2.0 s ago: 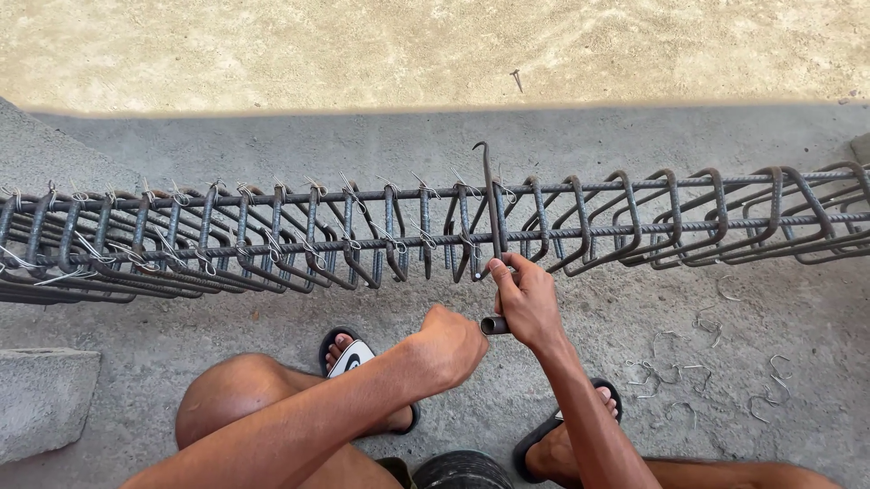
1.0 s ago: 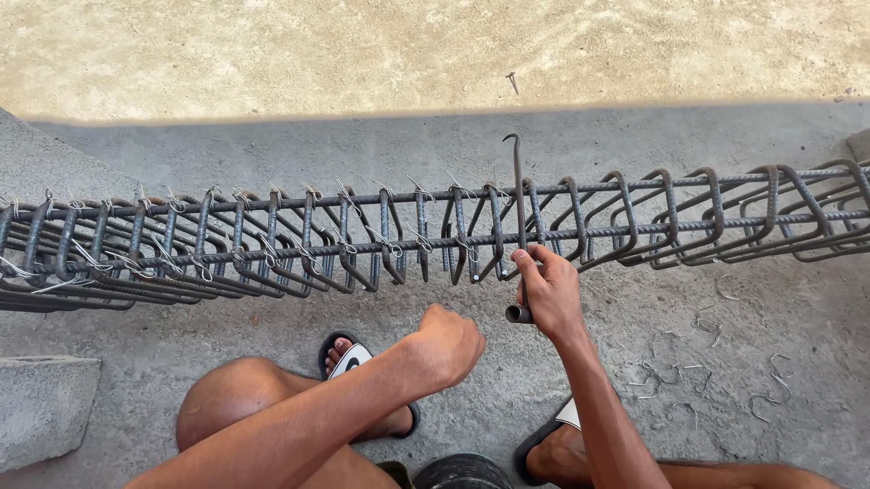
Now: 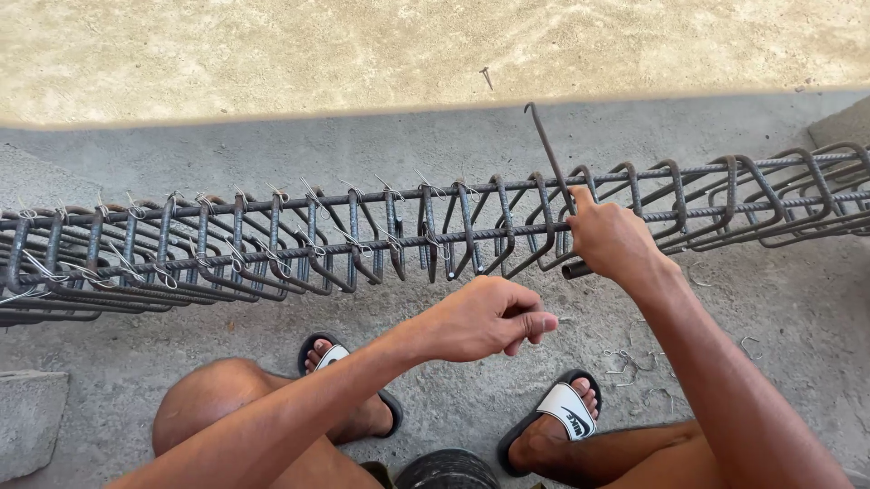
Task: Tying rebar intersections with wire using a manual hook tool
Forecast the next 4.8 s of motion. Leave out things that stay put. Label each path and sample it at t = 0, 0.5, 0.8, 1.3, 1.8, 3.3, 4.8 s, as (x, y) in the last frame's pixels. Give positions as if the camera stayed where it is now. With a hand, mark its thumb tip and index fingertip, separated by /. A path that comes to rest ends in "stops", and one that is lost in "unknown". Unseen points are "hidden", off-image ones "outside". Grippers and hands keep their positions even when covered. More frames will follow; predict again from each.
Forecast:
bunch of thin bent tie wires: hidden (544, 212) (539, 199) (533, 216) (533, 238) (546, 294) (537, 285)
left hand: (545, 322)/(530, 347) (503, 194)/(519, 228) (503, 200)/(528, 245) (512, 221)/(515, 277) (517, 226)/(476, 285) (542, 284)/(479, 314) (534, 272)/(475, 307)
right hand: (572, 218)/(575, 194) (579, 198)/(535, 225) (576, 206)/(562, 238) (560, 214)/(564, 252) (550, 228)/(563, 274) (556, 291)/(570, 328) (546, 288)/(546, 327)

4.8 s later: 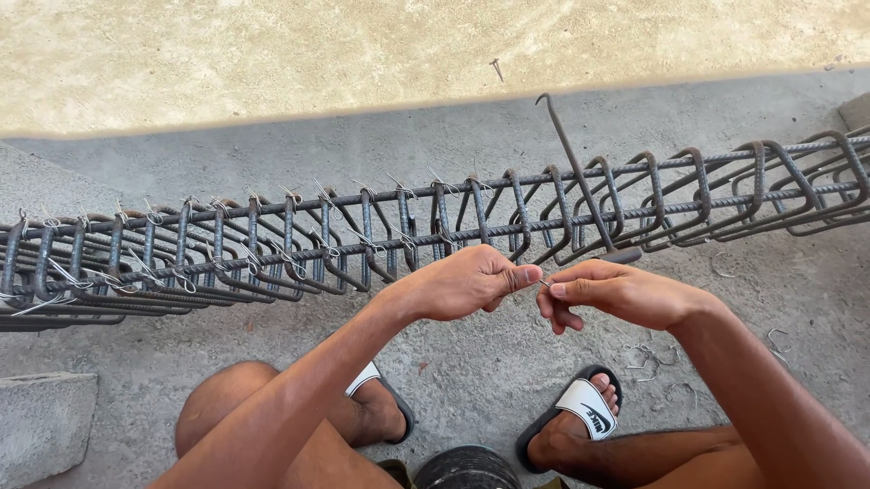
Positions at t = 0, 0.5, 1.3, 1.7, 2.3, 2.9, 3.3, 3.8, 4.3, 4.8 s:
bunch of thin bent tie wires: (544, 283) (536, 281) (534, 287) (525, 286) (526, 294) (529, 278) (520, 260) (529, 247) (544, 267) (549, 316)
left hand: (541, 269)/(481, 306) (530, 259)/(493, 308) (527, 273)/(482, 310) (525, 270)/(474, 302) (520, 277)/(490, 324) (520, 260)/(492, 309) (511, 249)/(498, 296) (520, 240)/(522, 298) (536, 256)/(519, 302) (543, 306)/(491, 326)
right hand: (554, 286)/(554, 325) (549, 268)/(548, 311) (545, 296)/(569, 329) (529, 288)/(554, 330) (532, 296)/(561, 334) (534, 280)/(567, 320) (533, 267)/(534, 266) (543, 245)/(543, 231) (552, 266)/(540, 298) (551, 313)/(565, 365)

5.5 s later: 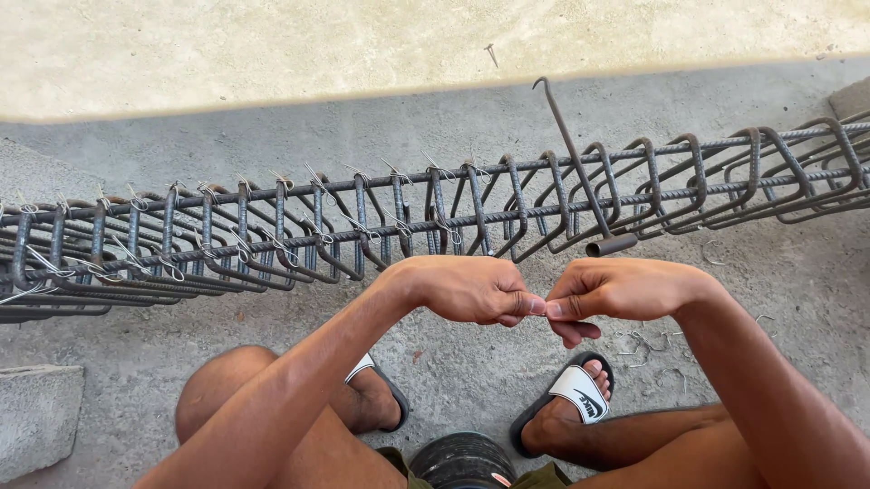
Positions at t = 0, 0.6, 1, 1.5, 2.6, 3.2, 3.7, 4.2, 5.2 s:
bunch of thin bent tie wires: (544, 314) (530, 265) (536, 279) (537, 254) (517, 281) (531, 238) (539, 254) (540, 251) (522, 258)
left hand: (538, 307)/(486, 314) (524, 245)/(496, 289) (534, 270)/(507, 297) (533, 249)/(503, 280) (536, 237)/(487, 293) (528, 208)/(519, 251) (532, 246)/(525, 275) (538, 254)/(520, 275) (507, 253)/(490, 282)
right hand: (550, 317)/(584, 348) (541, 265)/(557, 302) (542, 276)/(557, 310) (544, 254)/(552, 294) (529, 293)/(523, 320) (548, 253)/(561, 267) (546, 257)/(571, 295) (548, 259)/(565, 293) (559, 287)/(536, 267)

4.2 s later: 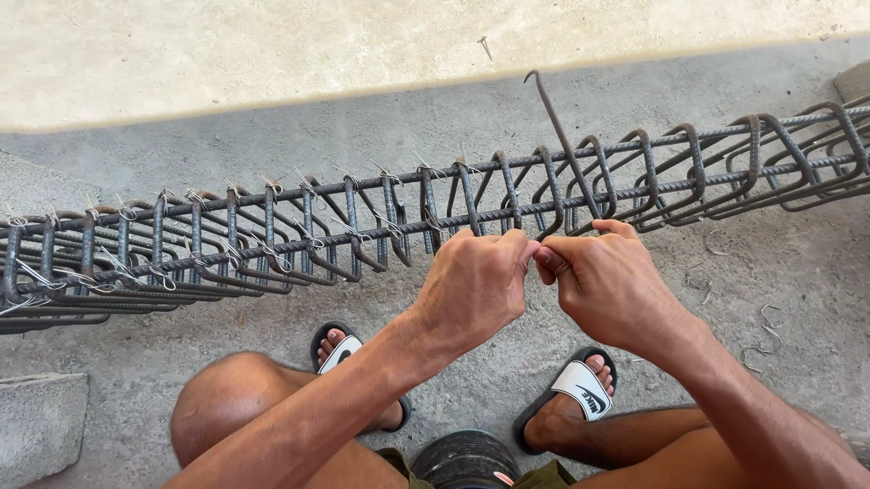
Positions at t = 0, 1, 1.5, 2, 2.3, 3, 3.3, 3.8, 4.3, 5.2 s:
bunch of thin bent tie wires: (536, 246) (517, 254) (521, 250) (529, 250) (521, 245) (515, 250) (530, 244) (536, 262) (529, 241) (526, 295)
left hand: (533, 249)/(515, 271) (501, 250)/(484, 280) (510, 239)/(507, 270) (520, 252)/(514, 265) (509, 239)/(501, 265) (504, 245)/(499, 270) (507, 233)/(498, 264) (514, 249)/(500, 262) (512, 215)/(507, 242) (521, 275)/(483, 303)
right hand: (544, 254)/(562, 288) (556, 282)/(532, 262) (533, 256)/(544, 263) (555, 250)/(558, 268) (538, 261)/(533, 243) (541, 264)/(531, 260) (555, 263)/(547, 279) (548, 277)/(526, 294) (551, 265)/(532, 283) (532, 276)/(526, 332)

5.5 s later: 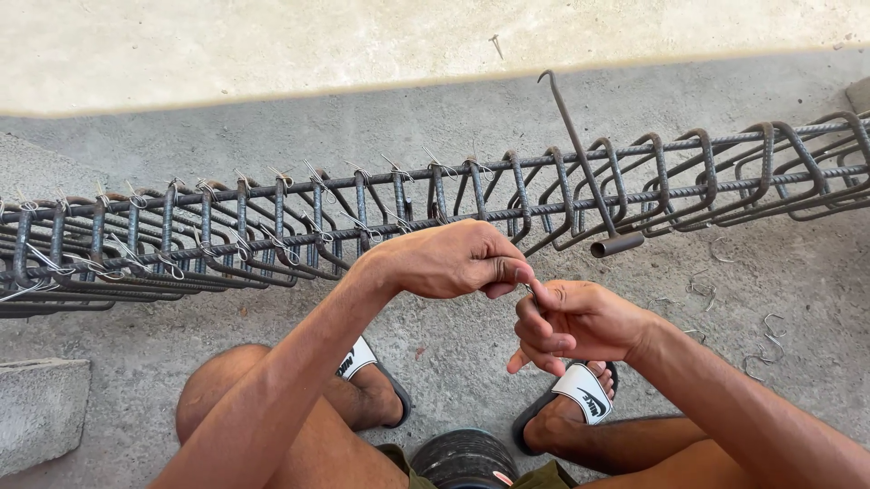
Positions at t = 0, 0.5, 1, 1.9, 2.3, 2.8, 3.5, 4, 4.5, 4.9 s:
bunch of thin bent tie wires: (527, 287) (532, 298) (531, 269) (540, 253) (539, 249) (533, 250) (533, 253) (535, 256) (539, 254) (536, 228)
left hand: (528, 271)/(488, 298) (530, 283)/(480, 302) (531, 249)/(486, 286) (548, 238)/(499, 273) (538, 243)/(499, 269) (540, 234)/(503, 268) (545, 211)/(507, 257) (542, 210)/(519, 273) (541, 202)/(525, 265) (527, 194)/(516, 251)
right hand: (537, 271)/(546, 332) (533, 290)/(560, 336) (532, 269)/(549, 318) (544, 255)/(556, 303) (543, 253)/(554, 299) (544, 245)/(552, 292) (539, 270)/(548, 304) (535, 273)/(544, 310) (544, 274)/(541, 305) (549, 240)/(542, 254)

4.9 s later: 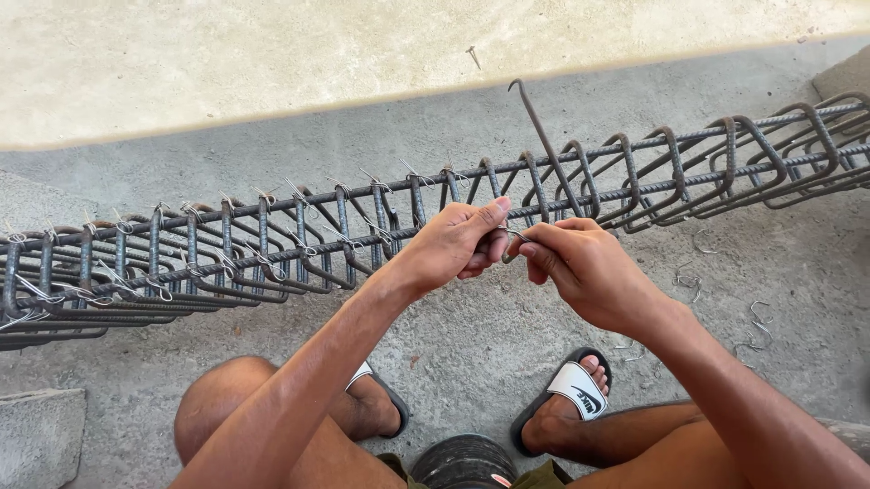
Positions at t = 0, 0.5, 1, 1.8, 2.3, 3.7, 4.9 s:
bunch of thin bent tie wires: (513, 232) (505, 223) (496, 242) (514, 224) (513, 219) (512, 224) (516, 237)
left hand: (502, 200)/(495, 256) (499, 205)/(481, 254) (498, 226)/(467, 276) (475, 196)/(451, 232) (475, 195)/(455, 233) (487, 198)/(462, 241) (490, 220)/(454, 258)
right hand: (526, 244)/(521, 257) (543, 243)/(514, 218) (547, 256)/(500, 233) (545, 246)/(544, 222) (551, 235)/(556, 227) (544, 233)/(537, 236) (545, 245)/(547, 273)

